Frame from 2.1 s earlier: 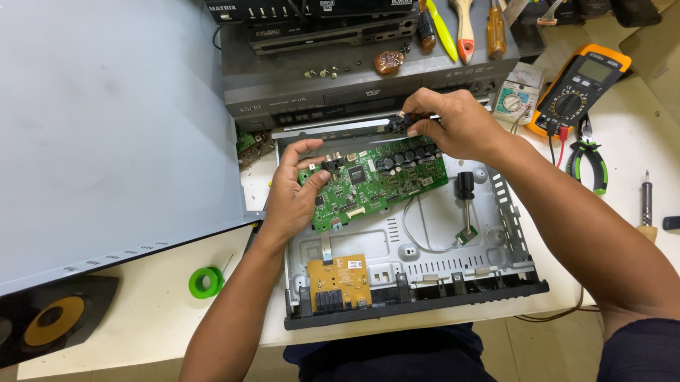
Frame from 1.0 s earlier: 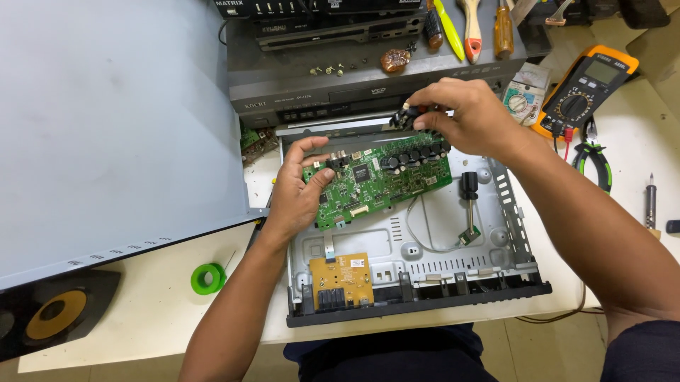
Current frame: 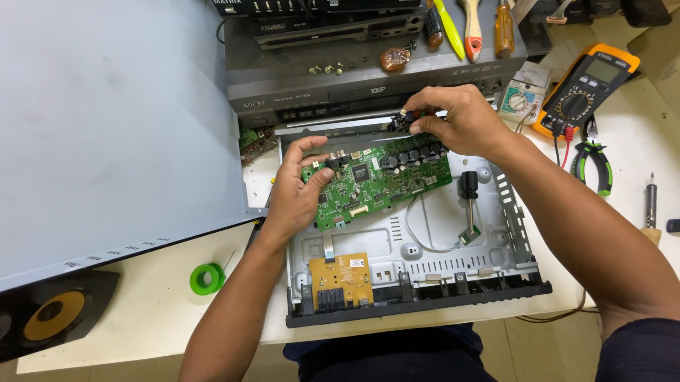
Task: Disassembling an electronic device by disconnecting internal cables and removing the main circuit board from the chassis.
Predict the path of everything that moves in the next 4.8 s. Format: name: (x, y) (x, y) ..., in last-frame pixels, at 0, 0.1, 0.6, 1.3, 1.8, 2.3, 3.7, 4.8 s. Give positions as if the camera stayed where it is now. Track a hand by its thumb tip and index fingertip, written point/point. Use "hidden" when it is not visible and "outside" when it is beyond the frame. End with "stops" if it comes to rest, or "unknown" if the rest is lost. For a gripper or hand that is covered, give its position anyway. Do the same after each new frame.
black speaker terminal block: (410, 121) (410, 122) (414, 130) (410, 138) (409, 141) (412, 141) (416, 143) (416, 129)
right hand: (409, 124)/(404, 107) (408, 127)/(404, 109) (409, 132)/(403, 117) (404, 141)/(399, 127) (404, 144)/(398, 130) (409, 153)/(402, 134) (413, 152)/(405, 135) (406, 120)/(401, 119)

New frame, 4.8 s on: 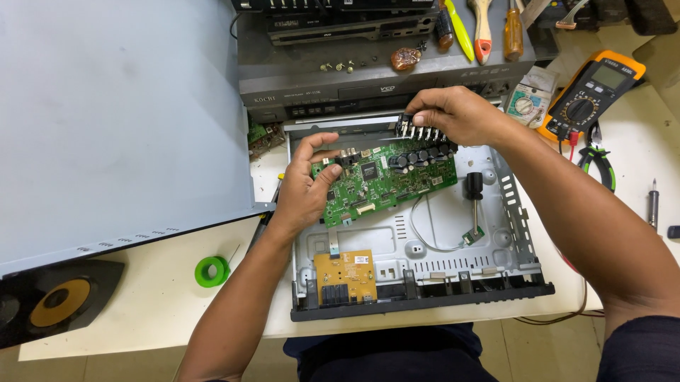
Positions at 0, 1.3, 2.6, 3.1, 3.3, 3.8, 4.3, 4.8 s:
green main circuit board: (385, 178) (384, 177) (382, 177) (382, 176) (376, 170) (378, 173) (370, 179) (372, 178)
black speaker terminal block: (423, 127) (411, 135) (421, 138) (423, 138) (444, 106) (523, 143) (504, 175) hidden
left hand: (338, 165)/(336, 138) (337, 164)/(333, 136) (337, 165)/(335, 137) (331, 161)/(334, 139) (321, 154)/(321, 135) (318, 154)/(315, 134) (302, 168)/(310, 137) (319, 171)/(325, 142)
right hand: (413, 118)/(407, 117) (409, 137)/(408, 124) (416, 146)/(415, 130) (415, 150)/(413, 132) (441, 120)/(444, 105) (527, 125)/(525, 109) (479, 149)/(472, 149) (438, 153)/(432, 144)

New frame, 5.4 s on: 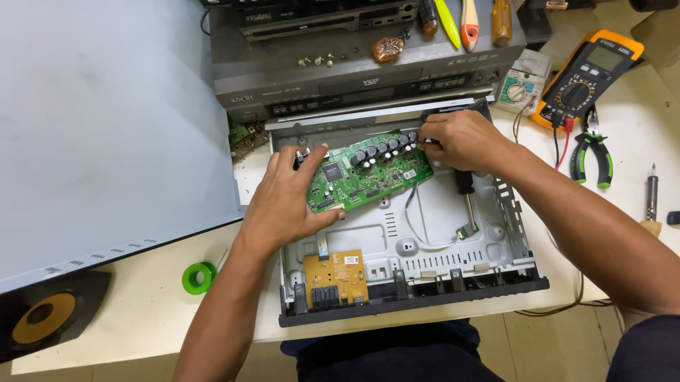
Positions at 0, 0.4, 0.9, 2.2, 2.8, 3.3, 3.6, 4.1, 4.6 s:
left hand: (336, 214)/(325, 150) (339, 224)/(327, 152) (337, 216)/(337, 159) (335, 216)/(337, 159) (334, 216)/(336, 160) (334, 218)/(336, 159) (338, 217)/(337, 158) stops
right hand: (427, 146)/(427, 141) (425, 143)/(428, 135) (430, 145)/(408, 133) (430, 146)/(413, 135) (431, 149)/(434, 143) (434, 146)/(431, 145) (431, 147)/(425, 141) (431, 142)/(431, 143) (434, 146)/(431, 143)

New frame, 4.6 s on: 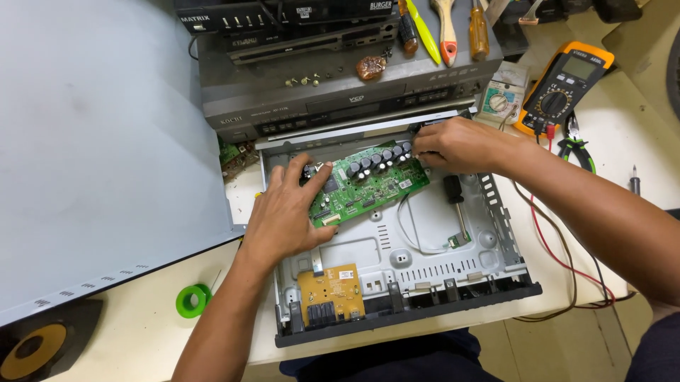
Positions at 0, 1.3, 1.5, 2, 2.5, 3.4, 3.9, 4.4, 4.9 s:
green main circuit board: (356, 185) (375, 170) (365, 168) (368, 167) (369, 163) (368, 163) (367, 162) (358, 165) (349, 153)
black speaker terminal block: hidden (477, 182) (465, 182) (462, 181) (461, 183) (457, 184) (459, 182) (415, 219) (372, 254)
left hand: (328, 229)/(329, 167) (315, 184)/(287, 124) (308, 177)/(278, 133) (310, 175)/(287, 133) (308, 204)/(268, 137) (314, 209)/(267, 140) (328, 205)/(264, 136) (285, 163)/(288, 162) (275, 166)/(279, 157)
right hand: (422, 156)/(419, 154) (449, 160)/(449, 133) (437, 154)/(438, 135) (438, 146)/(440, 127) (439, 145)/(442, 130) (437, 143)/(440, 130) (438, 143)/(440, 130) (447, 141)/(447, 143) (323, 228)/(316, 211)

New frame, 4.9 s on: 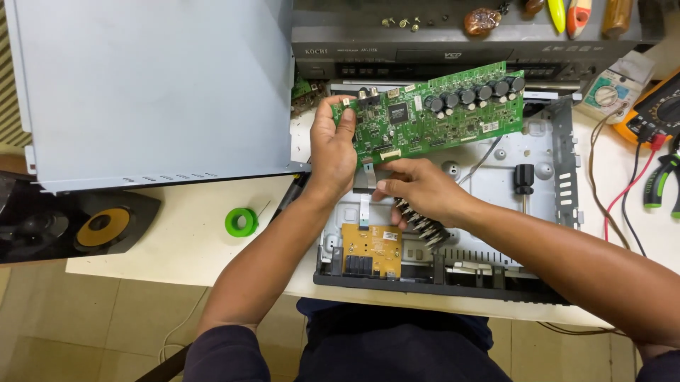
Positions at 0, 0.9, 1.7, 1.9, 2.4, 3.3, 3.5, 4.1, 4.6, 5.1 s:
green main circuit board: (429, 114) (429, 115) (427, 89) (422, 82) (450, 90) (496, 67) (483, 60) (475, 80) (438, 128) (437, 126)
black speaker terminal block: (423, 224) (391, 221) (396, 222) (414, 213) (577, 176) outside outside (658, 46) (498, 105) (493, 104)
left hand: (348, 111)/(356, 102) (346, 109)/(354, 99) (325, 103)/(331, 95) (320, 101)/(324, 91) (340, 73)/(341, 67) (381, 24)/(377, 13) (369, 19)/(366, 5) (372, 36)/(371, 23) (359, 99)/(363, 90) (362, 103)/(363, 92)
right hand: (381, 186)/(375, 168) (368, 168)/(360, 182) (369, 171)/(365, 186) (391, 159)/(384, 157) (574, 131)/(584, 103) outside (652, 103)/outside (675, 80)/(678, 24) (505, 110)/(508, 84) (498, 102)/(497, 86)

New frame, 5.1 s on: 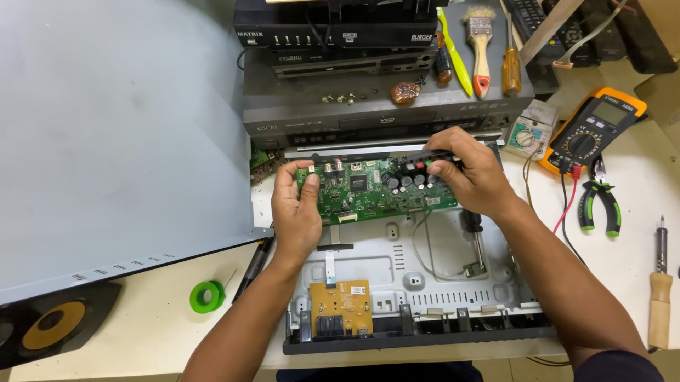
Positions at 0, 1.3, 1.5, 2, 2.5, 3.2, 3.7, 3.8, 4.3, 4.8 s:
green main circuit board: (380, 187) (371, 178) (372, 182) (368, 179) (369, 179) (369, 178) (370, 178) (370, 179) (379, 182) (383, 191)
black speaker terminal block: (425, 163) (443, 155) (434, 162) (422, 156) (424, 156) (423, 155) (426, 157) (425, 158) (433, 172) (432, 188)
left hand: (310, 174)/(310, 164) (307, 179)/(307, 168) (308, 178)/(309, 166) (303, 178)/(302, 165) (304, 179)/(303, 168) (305, 183)/(304, 171) (307, 183)/(303, 171) (307, 183)/(303, 172) (318, 185)/(326, 175) (326, 206)/(352, 178)
right hand: (428, 162)/(426, 148) (438, 168)/(455, 128) (425, 179)/(442, 146) (434, 158)/(429, 141) (430, 161)/(426, 146) (426, 160)/(429, 145) (429, 165)/(431, 148) (428, 169)/(430, 152) (435, 184)/(441, 170) (434, 198)/(438, 189)

